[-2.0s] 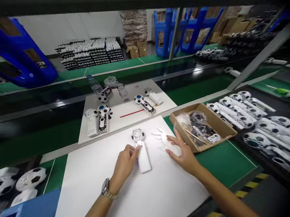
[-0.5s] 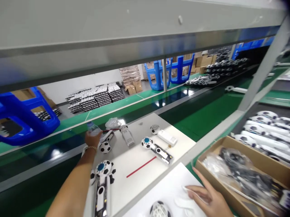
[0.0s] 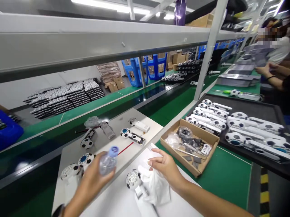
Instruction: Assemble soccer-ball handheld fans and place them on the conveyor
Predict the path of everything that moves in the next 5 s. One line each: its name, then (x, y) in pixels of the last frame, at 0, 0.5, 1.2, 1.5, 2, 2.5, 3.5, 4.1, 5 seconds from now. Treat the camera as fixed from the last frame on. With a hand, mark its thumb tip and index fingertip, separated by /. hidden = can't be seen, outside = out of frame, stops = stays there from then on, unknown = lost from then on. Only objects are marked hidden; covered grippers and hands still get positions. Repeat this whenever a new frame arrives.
clear water bottle with blue cap: (108, 162) (130, 179) (132, 176) (131, 174) (104, 146) (106, 148) stops
white glove: (155, 184) (152, 168) (150, 173) (152, 175) (168, 172) (178, 193) (165, 204) (164, 203) (176, 172)
soccer-ball handheld fan: (141, 193) (141, 193) (141, 193) (141, 193) (141, 193) (141, 193) outside outside outside
left hand: (112, 167)/(107, 153) (124, 191)/(126, 169) (120, 194)/(126, 173) (124, 192)/(126, 171) (115, 146)/(102, 143) (126, 180)/(126, 166) outside outside outside
right hand: (149, 159)/(152, 150) (147, 169)/(151, 149) (147, 167)/(151, 152) (147, 167)/(151, 150) (166, 172)/(164, 151) outside/(163, 216) outside outside (168, 212)/(165, 208)

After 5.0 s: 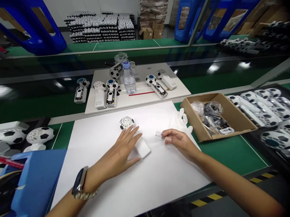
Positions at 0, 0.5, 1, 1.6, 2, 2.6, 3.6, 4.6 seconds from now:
small label sticker: (159, 134) (149, 146) (144, 150) (144, 151) stops
left hand: (138, 158)/(143, 136) (140, 165)/(132, 144) (143, 158)/(134, 140) stops
right hand: (166, 138)/(164, 136) (152, 143)/(154, 147) (147, 147)/(148, 150) (145, 151)/(148, 151) stops

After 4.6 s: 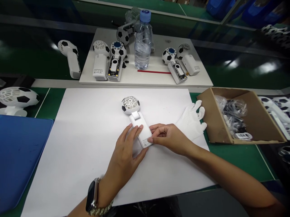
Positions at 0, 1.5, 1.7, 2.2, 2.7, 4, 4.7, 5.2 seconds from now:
soccer-ball handheld fan: (138, 122) (138, 121) (139, 121) (138, 122) (138, 121) (137, 122) (204, 47) (247, 27)
left hand: (145, 148)/(140, 126) (145, 146)/(141, 127) (145, 147)/(141, 127) (145, 146)/(142, 126) (146, 146)/(142, 126) (143, 147)/(140, 127) (71, 62)/(66, 64) outside
right hand: (147, 142)/(152, 142) (148, 140)/(152, 143) (147, 141)/(152, 143) (147, 140)/(152, 142) (147, 139)/(152, 142) (148, 132)/(150, 133) (216, 38)/(208, 44) unknown

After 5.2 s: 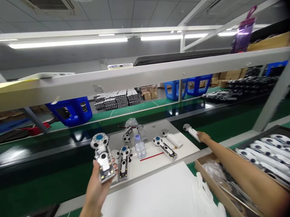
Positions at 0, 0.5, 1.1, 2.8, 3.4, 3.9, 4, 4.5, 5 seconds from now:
soccer-ball handheld fan: (186, 135) (204, 134) stops
soccer-ball handheld fan: (103, 157) (122, 158) (133, 154) (195, 134) (189, 142) stops
soccer-ball handheld fan: (124, 162) (124, 162) (124, 162) (126, 159) (133, 180) (129, 186) (129, 187) (122, 196) (119, 194)
left hand: (98, 162)/(108, 156) (121, 154)/(136, 149) (150, 171)/(137, 154) (131, 165)/(125, 157) (137, 163)/(134, 159) (142, 191)/(124, 163) (142, 193)/(123, 164) (118, 165)/(123, 166) (100, 183)/(119, 165)

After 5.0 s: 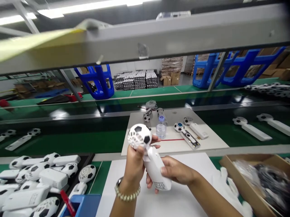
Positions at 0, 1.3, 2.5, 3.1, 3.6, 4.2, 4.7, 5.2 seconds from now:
soccer-ball handheld fan: (150, 158) (166, 147) (145, 158) (210, 132) (225, 126) (248, 127) stops
soccer-ball handheld fan: hidden hidden hidden (135, 133) (138, 123) (141, 125) (149, 127) (161, 134)
left hand: (141, 144)/(151, 135) (131, 135)/(138, 129) (133, 132)/(133, 129) (137, 136)/(137, 136) (133, 134)/(140, 125) (138, 136)/(143, 125) (145, 138)/(151, 126) (155, 143)/(160, 131)
right hand: (161, 172)/(148, 176) (170, 164)/(183, 145) (154, 200)/(143, 159) unknown

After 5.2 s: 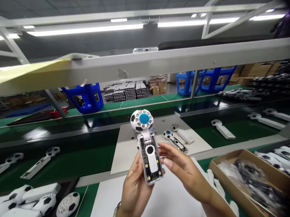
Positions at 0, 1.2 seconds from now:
soccer-ball handheld fan: (147, 146) (172, 151)
left hand: (141, 157)/(145, 144) (166, 170)/(160, 151)
right hand: (165, 158)/(158, 143) (167, 153)/(163, 146)

